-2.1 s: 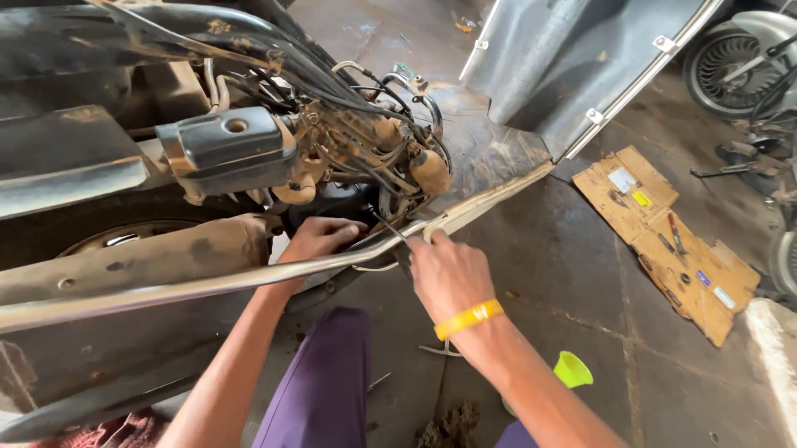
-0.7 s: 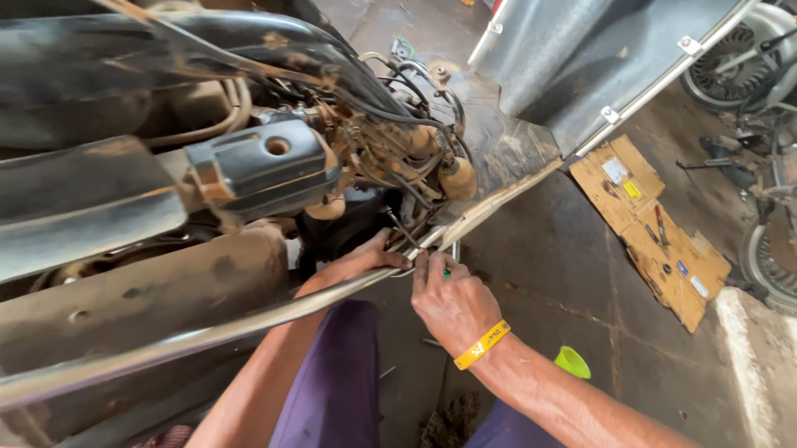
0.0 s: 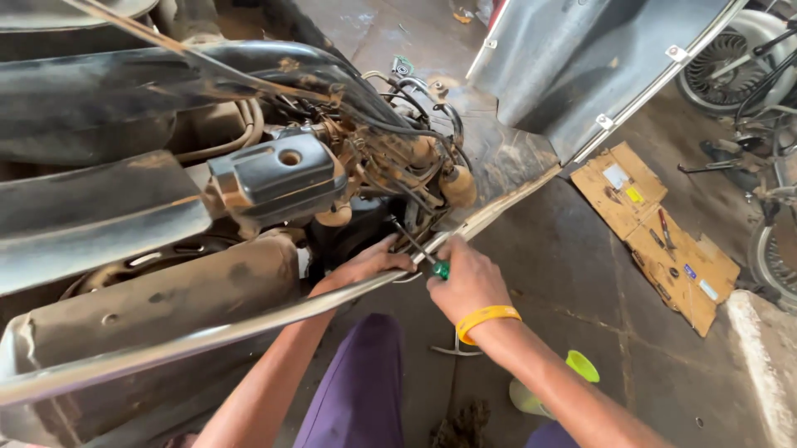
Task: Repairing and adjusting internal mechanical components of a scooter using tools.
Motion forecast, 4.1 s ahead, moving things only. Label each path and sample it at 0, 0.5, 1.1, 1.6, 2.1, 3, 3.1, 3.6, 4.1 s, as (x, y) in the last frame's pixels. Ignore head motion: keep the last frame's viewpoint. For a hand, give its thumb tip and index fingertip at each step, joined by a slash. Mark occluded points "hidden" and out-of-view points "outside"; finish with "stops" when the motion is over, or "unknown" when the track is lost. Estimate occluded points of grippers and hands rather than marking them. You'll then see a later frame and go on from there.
left hand: (394, 272)/(406, 264) (386, 260)/(397, 253) (390, 263)/(402, 266) (391, 262)/(403, 265) (397, 263)/(404, 252) (393, 258)/(405, 264) (395, 256)/(406, 258) (398, 272)/(407, 267) (396, 280)/(402, 275)
right hand: (434, 275)/(440, 258) (438, 277)/(422, 249) (439, 278)/(438, 259) (431, 260)/(431, 251) (444, 283)/(431, 252) (447, 281)/(436, 253) (450, 277)/(435, 247) (444, 268)/(448, 252) (428, 272)/(426, 258)

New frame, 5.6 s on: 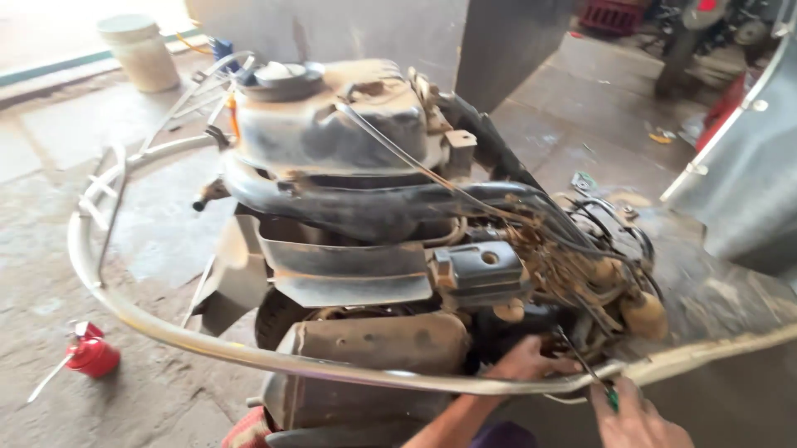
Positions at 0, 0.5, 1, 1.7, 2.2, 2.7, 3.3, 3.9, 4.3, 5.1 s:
green-handled screwdriver: (590, 370) (602, 384) (589, 376) (588, 369) (579, 352) (583, 364) (584, 356) (591, 367) (579, 355) (578, 360)
left hand: (574, 369)/(573, 359) (584, 371)/(582, 364) (576, 377)/(579, 361) (564, 357)/(544, 332) (559, 356)/(562, 338) (562, 360)/(562, 341) (560, 356)/(555, 331) stops
right hand: (613, 408)/(600, 373) (618, 409)/(614, 385) (618, 422)/(608, 378) (608, 402)/(615, 380) (602, 406)/(593, 363) (598, 404)/(608, 370) (600, 382)/(590, 364) (607, 413)/(606, 381) (597, 406)/(601, 387) (583, 378)/(583, 362)

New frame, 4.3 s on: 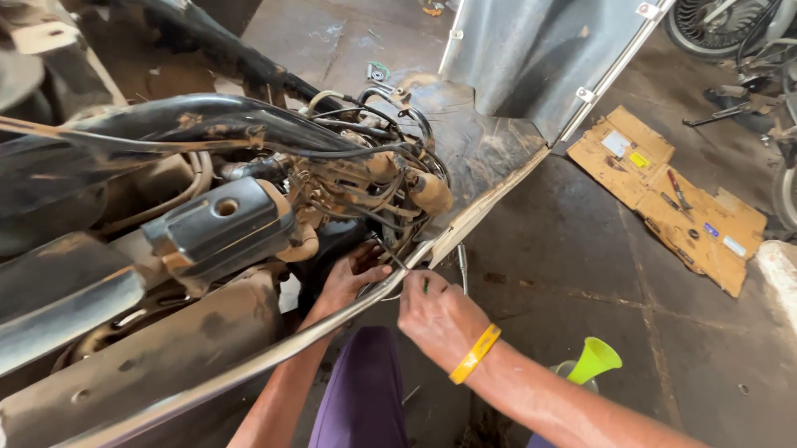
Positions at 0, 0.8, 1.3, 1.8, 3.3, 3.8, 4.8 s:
green-handled screwdriver: (401, 264) (405, 267) (470, 361) (479, 340) (406, 265) (411, 265) (433, 275)
left hand: (390, 270)/(389, 247) (390, 269)/(388, 246) (395, 277)/(390, 254) (399, 278)/(391, 254) (391, 274)/(390, 247) (391, 270)/(388, 244) (385, 255)/(385, 235)
right hand: (427, 305)/(427, 285) (412, 282)/(411, 266) (483, 407)/(476, 374) (490, 374)/(487, 339) (428, 301)/(430, 282) (422, 280)/(422, 269) (440, 304)/(441, 284)

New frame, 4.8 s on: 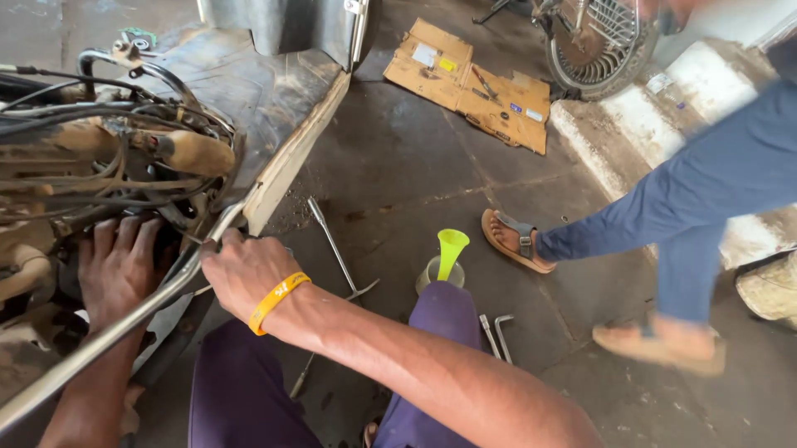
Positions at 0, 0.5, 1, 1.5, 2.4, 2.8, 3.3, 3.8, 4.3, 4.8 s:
green-handled screwdriver: (203, 244) (190, 241) (167, 262) (152, 283) (149, 255) (155, 257) (159, 253) hidden hidden hidden
left hand: (167, 244)/(154, 222) (152, 239)/(148, 220) (130, 262)/(120, 233) (121, 312)/(135, 284) (59, 310)/(88, 358) (67, 311)/(95, 354) (120, 283)/(127, 246) (194, 238)/(198, 233) (180, 237)/(187, 231) (183, 231)/(200, 226)
right hand: (225, 272)/(221, 250) (200, 275)/(206, 273) (206, 287)/(207, 275) (199, 315)/(190, 289) (194, 287)/(192, 272) (178, 276)/(180, 257) (198, 277)/(196, 263) (195, 259)/(201, 254) (193, 281)/(195, 262) (212, 276)/(195, 250)

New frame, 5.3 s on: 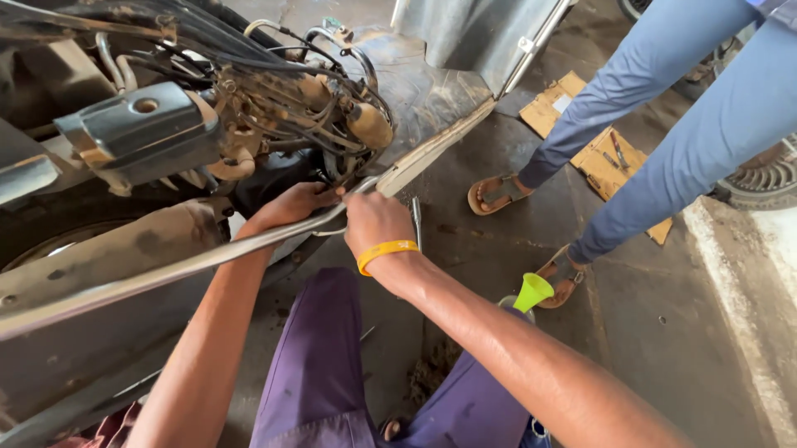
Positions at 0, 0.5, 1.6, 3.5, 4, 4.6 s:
green-handled screwdriver: hidden (352, 202) (428, 287) (430, 325) (401, 322) (373, 211)
left hand: (339, 194)/(336, 206) (327, 193)/(330, 201) (274, 194)/(281, 173) unknown
right hand: (355, 216)/(355, 211) (365, 221)/(365, 206) (445, 313)/(441, 289) (438, 340)/(432, 325) (408, 346)/(399, 330) (395, 232)/(389, 206)

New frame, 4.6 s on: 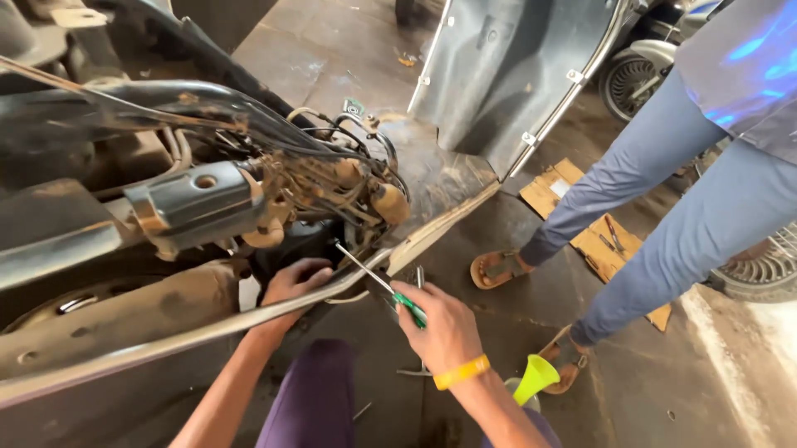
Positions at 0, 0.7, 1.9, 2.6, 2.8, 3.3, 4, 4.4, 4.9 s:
green-handled screwdriver: (384, 285) (343, 268) (345, 266) (344, 258) (349, 263) (395, 291) (383, 384) (385, 407) outside
left hand: (325, 269)/(322, 261) (329, 274)/(326, 261) (330, 275)/(326, 262) (327, 273)/(321, 257) (329, 276)/(323, 258) (328, 279)/(332, 271) (324, 285)/(333, 285) (326, 282)/(335, 282) (311, 327)/(314, 312)
right hand: (404, 306)/(400, 281) (359, 287)/(358, 278) (355, 283)/(353, 272) (358, 275)/(356, 271) (356, 267)/(354, 263) (406, 322)/(403, 297) (400, 388)/(393, 378) (398, 409)/(390, 400) outside/(381, 446)

